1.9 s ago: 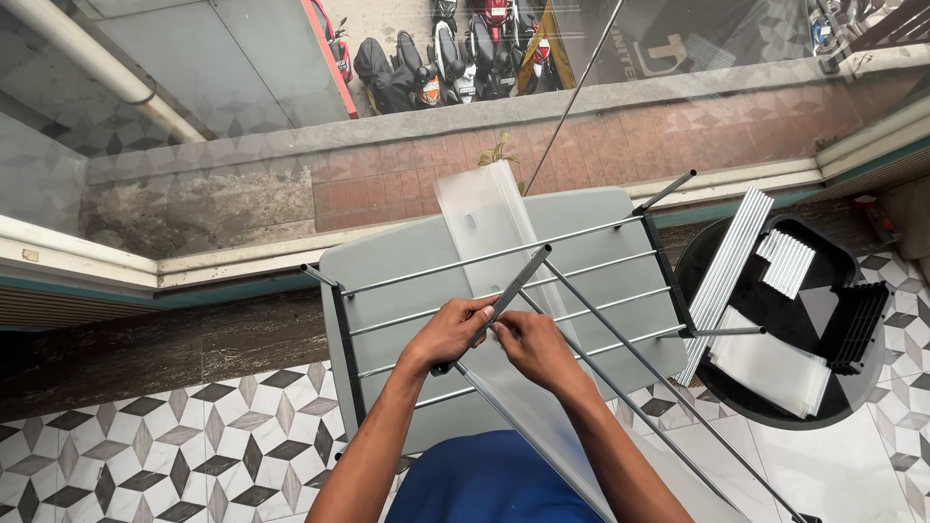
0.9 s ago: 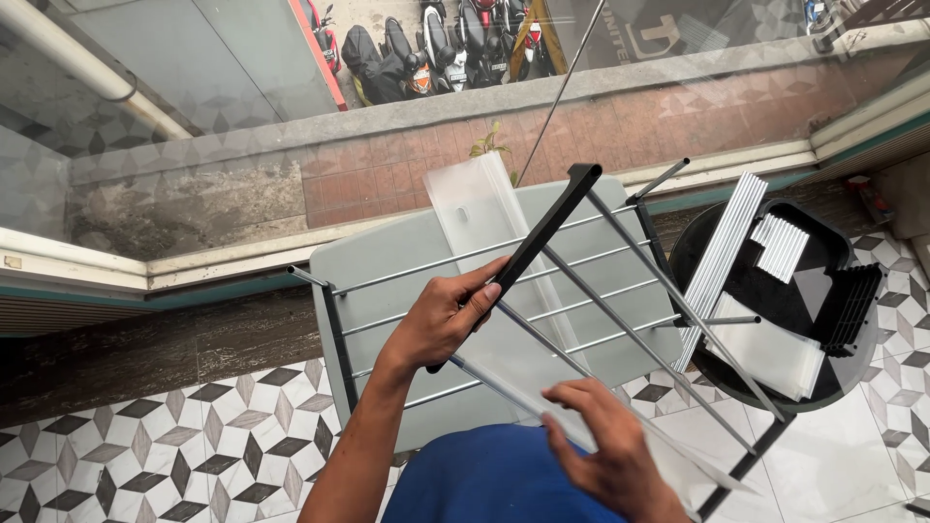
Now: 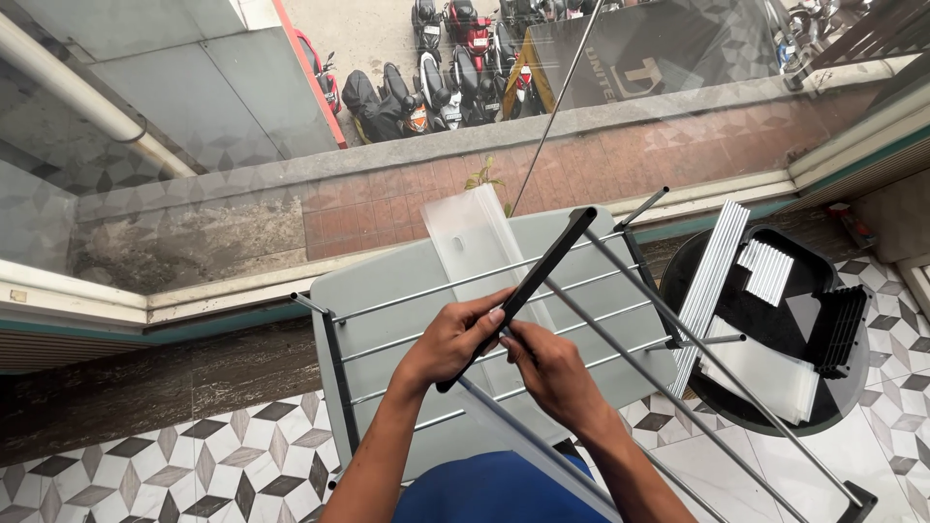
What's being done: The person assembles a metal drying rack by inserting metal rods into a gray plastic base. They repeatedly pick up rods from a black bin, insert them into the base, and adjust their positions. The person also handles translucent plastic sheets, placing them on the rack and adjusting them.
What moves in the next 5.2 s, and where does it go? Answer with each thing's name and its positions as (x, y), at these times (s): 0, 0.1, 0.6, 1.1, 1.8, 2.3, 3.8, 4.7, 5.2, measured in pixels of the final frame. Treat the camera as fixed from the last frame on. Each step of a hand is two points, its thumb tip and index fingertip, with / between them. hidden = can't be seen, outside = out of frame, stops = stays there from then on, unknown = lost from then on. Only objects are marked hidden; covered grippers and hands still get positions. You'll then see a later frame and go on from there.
black plastic side bar: (517, 298) (514, 307) (504, 330) (505, 334) (501, 340) stops
metal rod shelf with black end bar and translucent sheet: (661, 421) (656, 424) (678, 457) (673, 465) (672, 479) (675, 487) stops
left hand: (503, 313)/(518, 290) (500, 322)/(517, 297) (491, 341)/(500, 326) (493, 342)/(498, 329) (489, 346)/(500, 337) (492, 353)/(501, 342) (514, 338)/(519, 334) (515, 340)/(519, 330) (511, 338)/(515, 327)
right hand: (502, 344)/(500, 327) (500, 347)/(500, 334) (497, 361)/(500, 367) (497, 364)/(503, 372) (521, 335)/(528, 331) (515, 345)/(519, 357) (547, 323)/(555, 312) (548, 315)/(556, 326) (543, 313)/(546, 312)

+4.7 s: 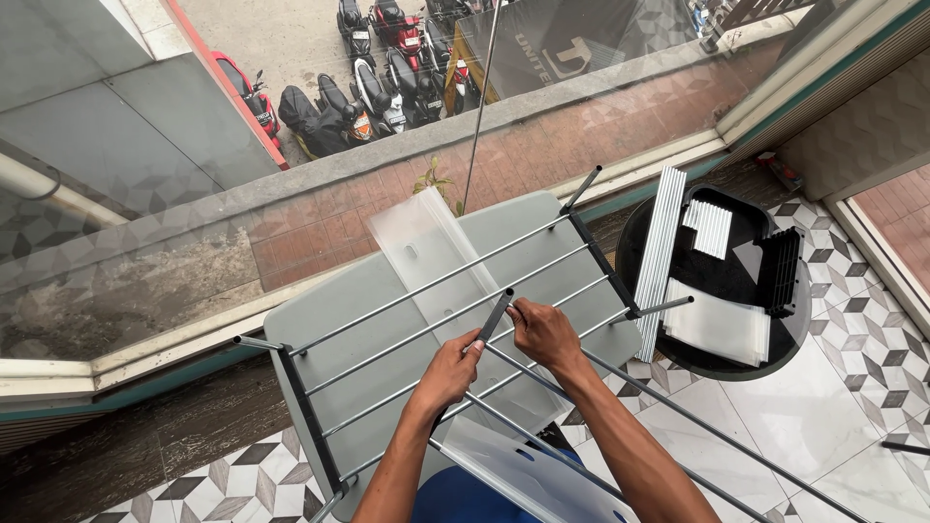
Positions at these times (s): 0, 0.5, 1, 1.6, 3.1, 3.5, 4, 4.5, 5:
metal rod shelf with black end bar and translucent sheet: (654, 462) (653, 459) (651, 456) (649, 454) (644, 452) (648, 454) (645, 452) stops
right hand: (511, 310)/(520, 319) (506, 309)/(509, 307) (506, 308)/(508, 313) (502, 331)/(506, 322) (482, 347)/(491, 357) (476, 387)/(480, 373) (456, 395)/(467, 394) (461, 392)/(467, 397) (465, 391)/(470, 395)

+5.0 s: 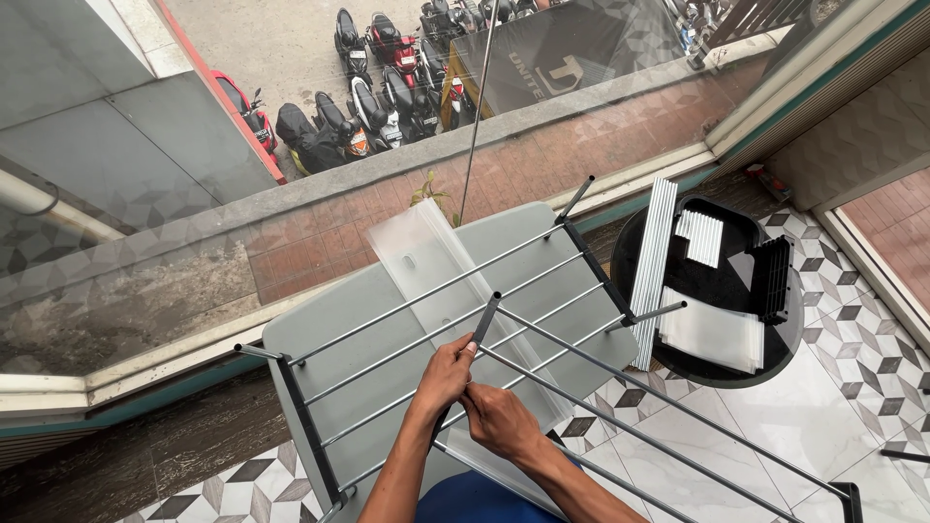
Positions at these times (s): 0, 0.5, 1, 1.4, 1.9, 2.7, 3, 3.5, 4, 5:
black plastic side bar: (466, 357) (468, 357) (479, 345) (469, 341) (474, 339) (471, 328) stops
metal rod shelf with black end bar and translucent sheet: (639, 453) (642, 457) (652, 451) (632, 435) (632, 426) (635, 408) (637, 411) (635, 405) (636, 406) (598, 413)
left hand: (472, 342)/(475, 333) (472, 343)/(475, 337) (454, 368)/(460, 388) (450, 354)/(455, 384) (457, 350)/(462, 378) (455, 338)/(460, 368) (455, 340)/(460, 370) (455, 338)/(461, 369) (454, 334)/(463, 364) (445, 343)/(456, 373)
right hand: (463, 399)/(467, 403) (464, 399)/(470, 404) (474, 372)/(482, 381) (476, 375)/(477, 359) (454, 404)/(462, 407) (456, 392)/(462, 399) (452, 393)/(461, 400) (453, 391)/(462, 400) (448, 390)/(455, 391) (462, 353)/(466, 352)

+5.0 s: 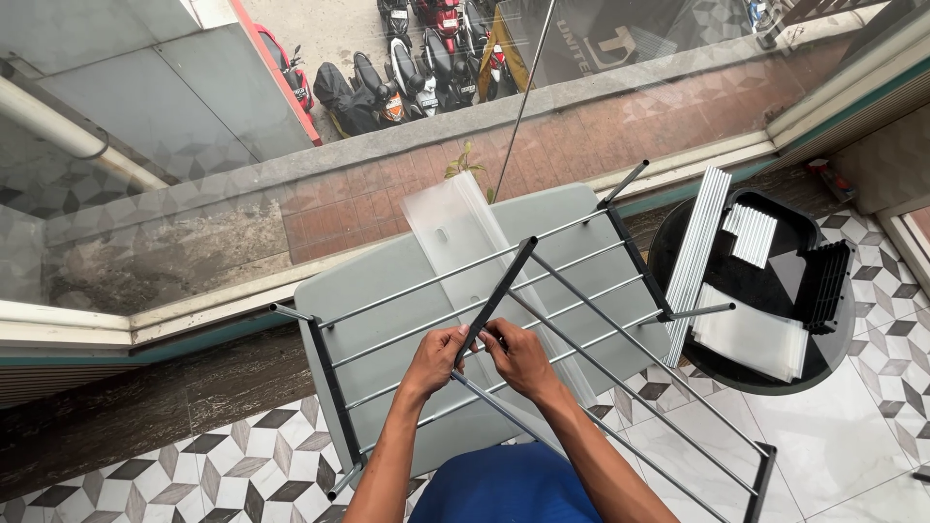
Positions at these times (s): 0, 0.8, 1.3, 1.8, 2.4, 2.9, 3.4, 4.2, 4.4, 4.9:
black plastic side bar: (490, 307) (467, 322) (456, 317) (448, 314) (445, 312) (448, 318) (442, 317) (438, 324) (436, 345) (441, 384)
metal rod shelf with black end bar and translucent sheet: (618, 407) (669, 415) (631, 401) (615, 388) (610, 386) (610, 384) (618, 389) (619, 394) (627, 396) (675, 405)
left hand: (466, 322)/(474, 352) (461, 325)/(460, 338) (448, 322)/(449, 338) (440, 324)/(439, 333) (435, 323)/(437, 337) (438, 333)/(440, 346) (432, 330)/(431, 341) (446, 359)/(428, 363) (448, 391)/(431, 390) (463, 431)/(446, 421)
right hand: (482, 333)/(487, 333) (466, 347)/(469, 349) (453, 345)/(464, 348) (446, 348)/(454, 345) (471, 324)/(474, 316) (475, 274)/(479, 269) (474, 271)/(479, 273) (482, 277)/(501, 290) (482, 277)/(500, 290) (456, 299)/(476, 308)

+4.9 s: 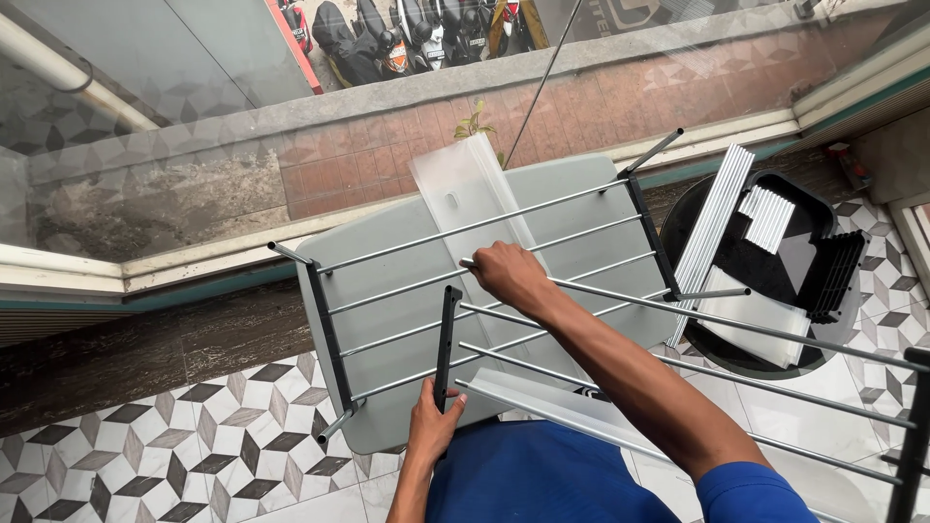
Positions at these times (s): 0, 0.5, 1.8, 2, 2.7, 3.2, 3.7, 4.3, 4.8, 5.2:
black plastic side bar: (445, 349) (445, 359) (300, 457) (316, 498) (356, 481) (357, 504) outside outside outside outside
metal rod shelf with black end bar and translucent sheet: (683, 392) (686, 366) (613, 275) (577, 282) (461, 287) (480, 302) (473, 304) (703, 204) stops
left hand: (463, 396)/(447, 385) (470, 401)/(460, 397) (382, 442)/(377, 439) (399, 486)/(386, 484) (422, 472)/(418, 471) (424, 502)/(415, 515) outside outside outside outside
right hand: (468, 265)/(488, 276) (440, 293)/(462, 298) (329, 431)/(338, 419) (314, 511)/(320, 496) (362, 487)/(363, 467) (405, 471)/(382, 464) (458, 470)/(431, 453) outside outside outside

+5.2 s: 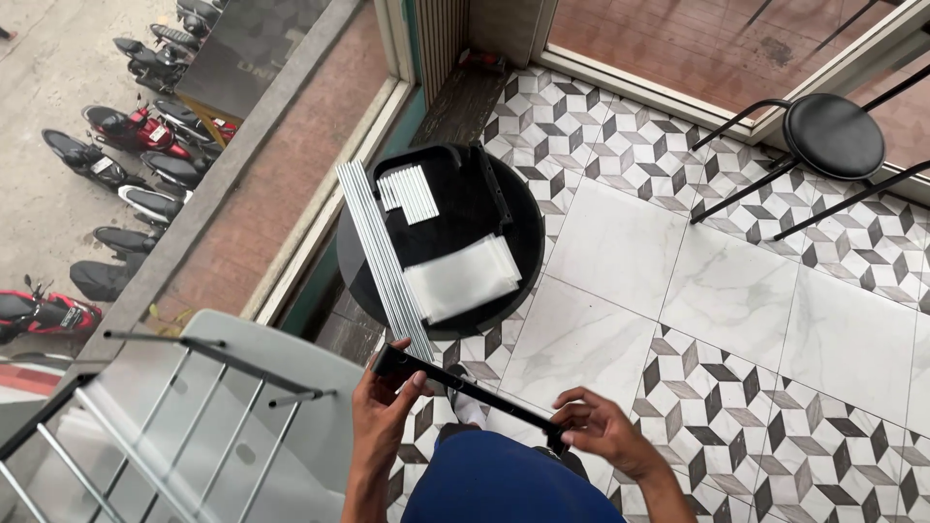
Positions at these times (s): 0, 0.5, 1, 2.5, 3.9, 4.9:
black plastic side bar: (474, 392) (493, 265) (519, 201) (506, 173) (492, 178) (492, 178)
left hand: (424, 372)/(411, 342) (499, 250)/(493, 242) (526, 178)/(519, 175) (506, 150)/(501, 147) (526, 246)/(527, 234) (468, 517)/(464, 497)
right hand: (565, 435)/(557, 407) (514, 286)/(509, 281) (534, 192)/(529, 193) (512, 161)/(510, 159) (538, 211)/(531, 212) (466, 414)/(452, 416)

